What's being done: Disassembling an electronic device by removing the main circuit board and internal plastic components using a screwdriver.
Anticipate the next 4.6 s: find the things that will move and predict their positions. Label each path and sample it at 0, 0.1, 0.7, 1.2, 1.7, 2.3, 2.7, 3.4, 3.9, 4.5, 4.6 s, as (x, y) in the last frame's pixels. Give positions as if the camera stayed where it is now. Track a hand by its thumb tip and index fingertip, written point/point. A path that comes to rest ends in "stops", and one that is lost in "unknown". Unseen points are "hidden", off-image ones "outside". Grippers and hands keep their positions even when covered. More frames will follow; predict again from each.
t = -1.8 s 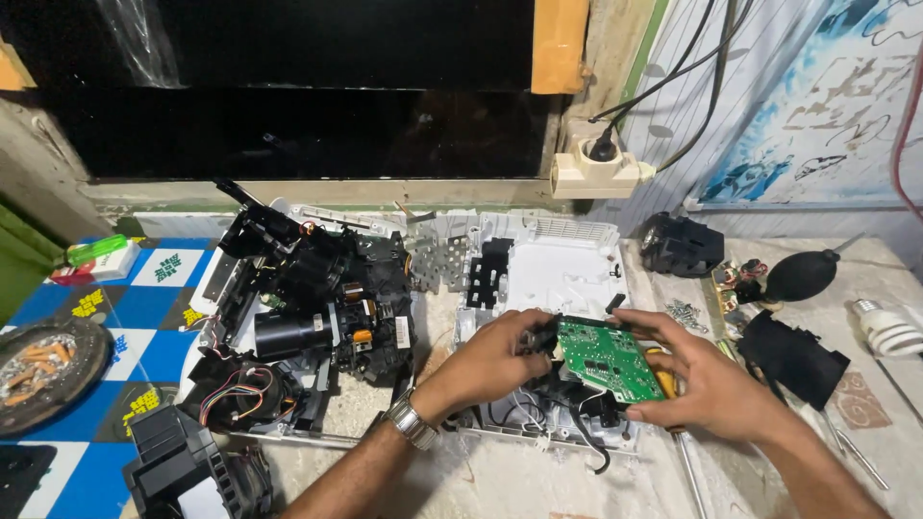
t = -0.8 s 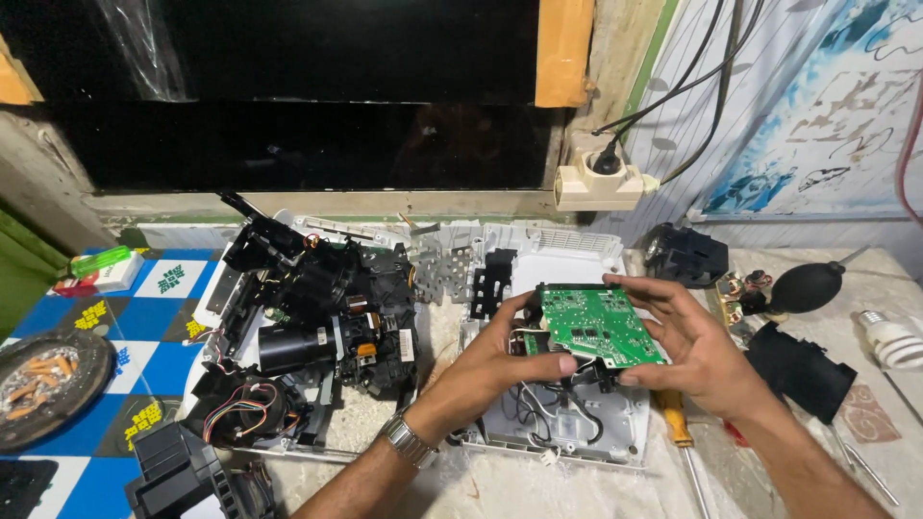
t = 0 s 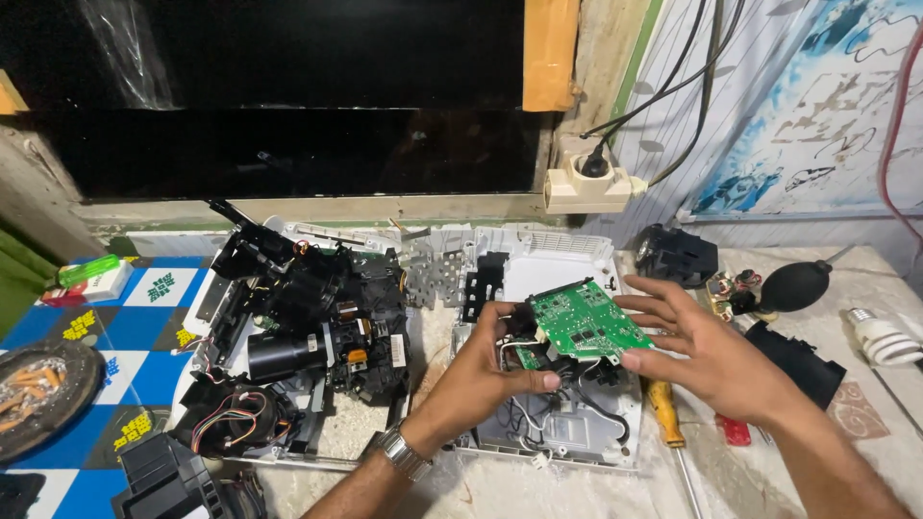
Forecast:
green circuit board assembly with black plastic housing and wires: (583, 326) (582, 326) (578, 322) (575, 319) (569, 317) (561, 307) (560, 305) (570, 321) stops
left hand: (558, 381)/(518, 302) (559, 380)/(517, 306) (565, 385)/(522, 311) (559, 383)/(507, 301) (557, 386)/(515, 313) (544, 368)/(509, 303) (539, 367)/(505, 300) (545, 363)/(510, 289) (545, 365)/(514, 290) (530, 360)/(516, 289) (536, 359)/(515, 289)
right hand: (623, 356)/(624, 280) (593, 366)/(629, 270) (554, 350)/(612, 272) (545, 357)/(606, 268) (540, 355)/(595, 259) (607, 321)/(583, 265) (622, 319)/(592, 282) (612, 357)/(605, 304) (602, 374)/(602, 305) stops

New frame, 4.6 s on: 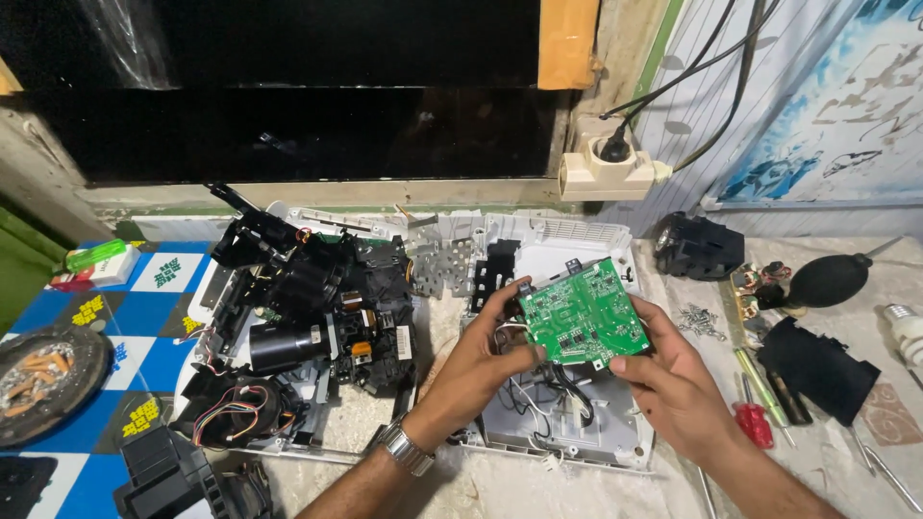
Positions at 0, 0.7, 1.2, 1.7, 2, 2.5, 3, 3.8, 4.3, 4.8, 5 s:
green circuit board assembly with black plastic housing and wires: (583, 316) (592, 305) (598, 302) (593, 305) (577, 321) (563, 337) (557, 351) (556, 340) (544, 355) (535, 348) (536, 350)
left hand: (545, 354)/(525, 278) (534, 327)/(536, 280) (558, 339)/(534, 287) (551, 345)/(533, 283) (531, 350)/(544, 286) (517, 354)/(535, 291) (506, 355)/(529, 290) (542, 399)/(516, 259) (509, 425)/(506, 262) (511, 403)/(525, 265) (514, 400)/(527, 266)
right hand: (614, 361)/(619, 298) (640, 339)/(639, 297) (651, 331)/(617, 306) (634, 353)/(636, 290) (602, 379)/(636, 307) (570, 403)/(620, 322) (559, 421)/(631, 342) (555, 406)/(643, 324) (523, 427)/(628, 296) (584, 395)/(611, 298) (571, 379)/(612, 305)

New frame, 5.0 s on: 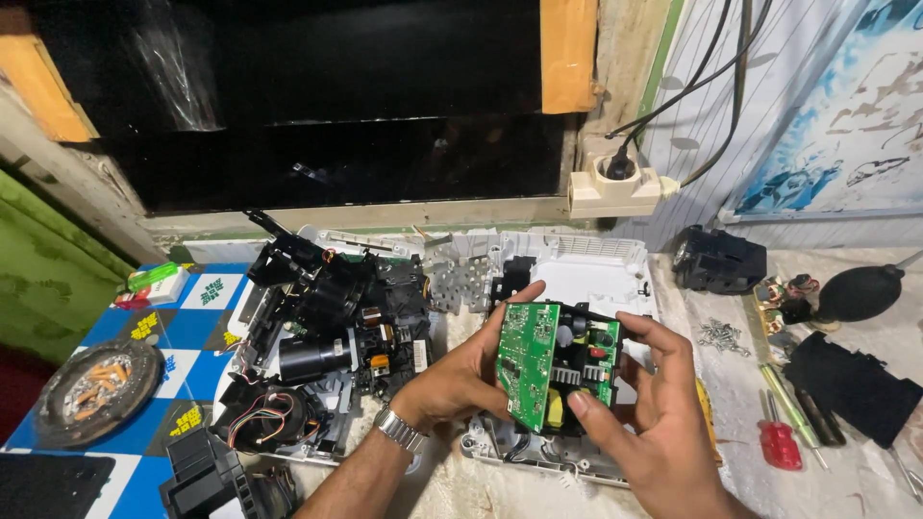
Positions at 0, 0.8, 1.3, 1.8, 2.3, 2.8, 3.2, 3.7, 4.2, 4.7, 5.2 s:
green circuit board assembly with black plastic housing and wires: (547, 365) (546, 373) (544, 370) (552, 344) (587, 344) (595, 353) (594, 355) (585, 353) (607, 356) (623, 361) (612, 365)
left hand: (524, 413)/(538, 283) (522, 416)/(528, 274) (518, 413)/(530, 275) (528, 397)/(534, 282) (587, 397)/(543, 310) (552, 327)/(560, 321) (542, 329)/(550, 323) (539, 325)/(551, 318) (543, 330)/(554, 334) (546, 341)/(557, 355) (548, 359)/(561, 325)
right hand: (580, 394)/(622, 321) (598, 397)/(604, 320) (584, 397)/(605, 315) (610, 362)/(622, 283) (554, 382)/(638, 294) (560, 407)/(633, 293) (568, 424)/(610, 296) (567, 418)/(586, 291) (605, 404)/(598, 304) (645, 409)/(602, 304) (625, 416)/(588, 306)

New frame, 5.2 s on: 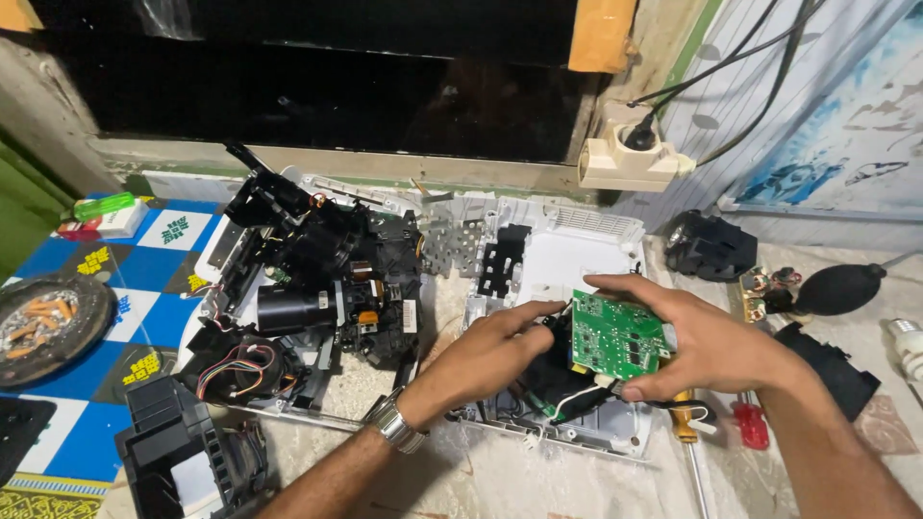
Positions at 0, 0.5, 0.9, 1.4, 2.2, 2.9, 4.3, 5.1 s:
green circuit board assembly with black plastic housing and wires: (610, 343) (607, 339) (617, 349) (612, 354) (607, 353) (604, 352) (580, 358) (582, 366)
left hand: (550, 333)/(560, 299) (549, 325)/(564, 306) (561, 351)/(578, 310) (558, 369)/(569, 310) (578, 389)/(564, 306) (553, 369)/(560, 312) (515, 378)/(567, 319) (555, 366)/(576, 322)
right hand: (617, 395)/(588, 282) (610, 389)/(588, 281) (619, 406)/(587, 285) (616, 417)/(585, 287) (608, 413)/(585, 285) (600, 416)/(584, 286) (548, 410)/(587, 292) (551, 427)/(598, 285)

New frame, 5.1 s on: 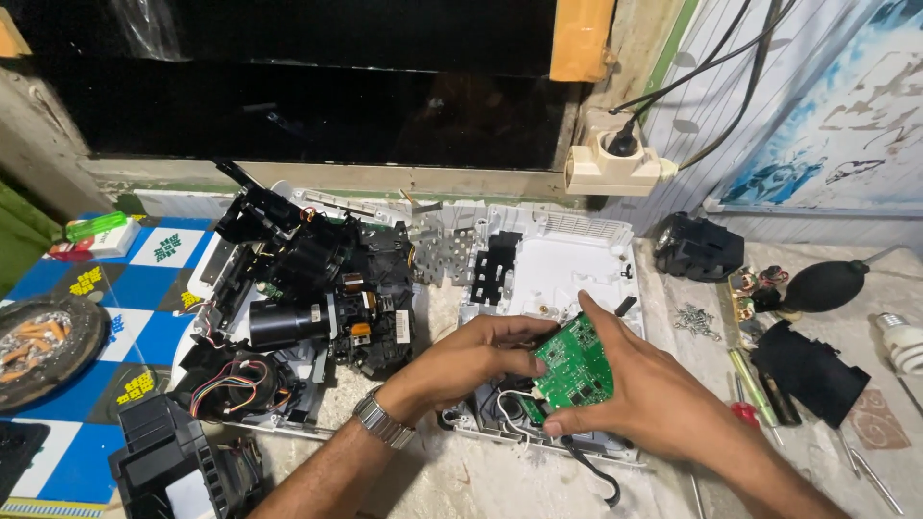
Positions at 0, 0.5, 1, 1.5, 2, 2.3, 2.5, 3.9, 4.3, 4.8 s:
green circuit board assembly with black plastic housing and wires: (571, 369) (581, 368) (579, 365) (583, 356) (575, 329) (569, 328) (569, 329) (569, 328) (571, 321) (562, 292)
left hand: (544, 370)/(565, 326) (539, 359)/(565, 327) (531, 360)/(553, 324) (532, 350)/(554, 313) (523, 325)/(546, 297) (519, 329)/(540, 286) (521, 329)/(539, 284) (520, 331)/(537, 283) (519, 322)/(540, 278) (536, 348)/(530, 253)
right hand: (543, 431)/(585, 288) (598, 359)/(595, 343) (614, 331)/(599, 338) (614, 317)/(596, 319) (627, 361)/(583, 320) (617, 346)/(583, 306) (616, 353)/(585, 302) (614, 352)/(587, 300) (617, 343)/(587, 297) (632, 315)/(614, 284)

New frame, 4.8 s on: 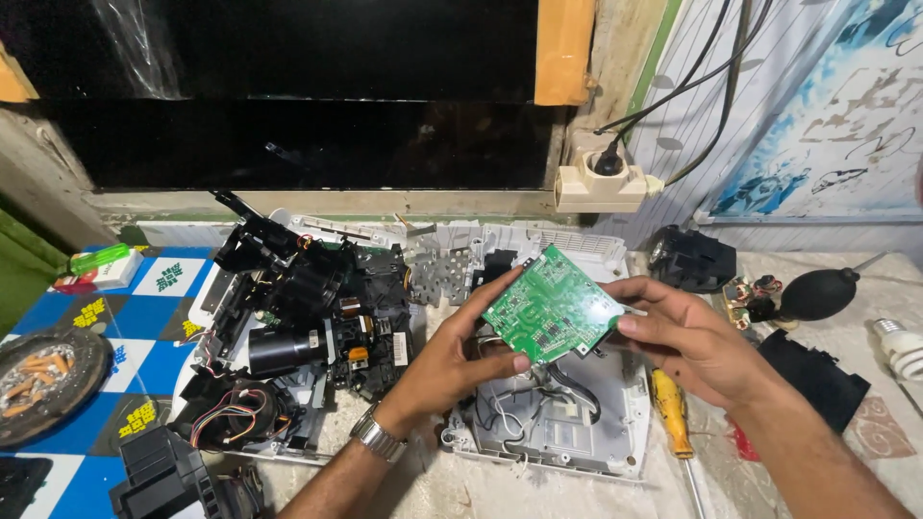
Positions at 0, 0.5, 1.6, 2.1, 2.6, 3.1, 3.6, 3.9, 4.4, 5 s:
green circuit board assembly with black plastic housing and wires: (552, 307) (551, 310) (549, 324) (549, 325) (564, 335) (570, 342) (572, 344) (554, 332) (536, 318) (539, 325)
flat black plastic sheet: (816, 378) (816, 378) (816, 378) (816, 378) (816, 378) (816, 378) (816, 378) (816, 378) (816, 378) (814, 349)
left hand: (527, 364)/(519, 270) (532, 379)/(519, 269) (526, 394)/(518, 288) (518, 394)/(516, 289) (540, 398)/(535, 293) (500, 306)/(544, 304) (531, 362)/(529, 290) (512, 350)/(527, 290) (496, 343)/(483, 288) (503, 352)/(507, 278)
right hand: (623, 327)/(605, 297) (622, 325)/(605, 305) (615, 350)/(606, 325) (612, 354)/(600, 324) (636, 366)/(579, 276) (644, 363)/(577, 288) (618, 309)/(578, 289) (611, 292)/(587, 291) (775, 346)/(774, 332) (877, 390)/(853, 359)

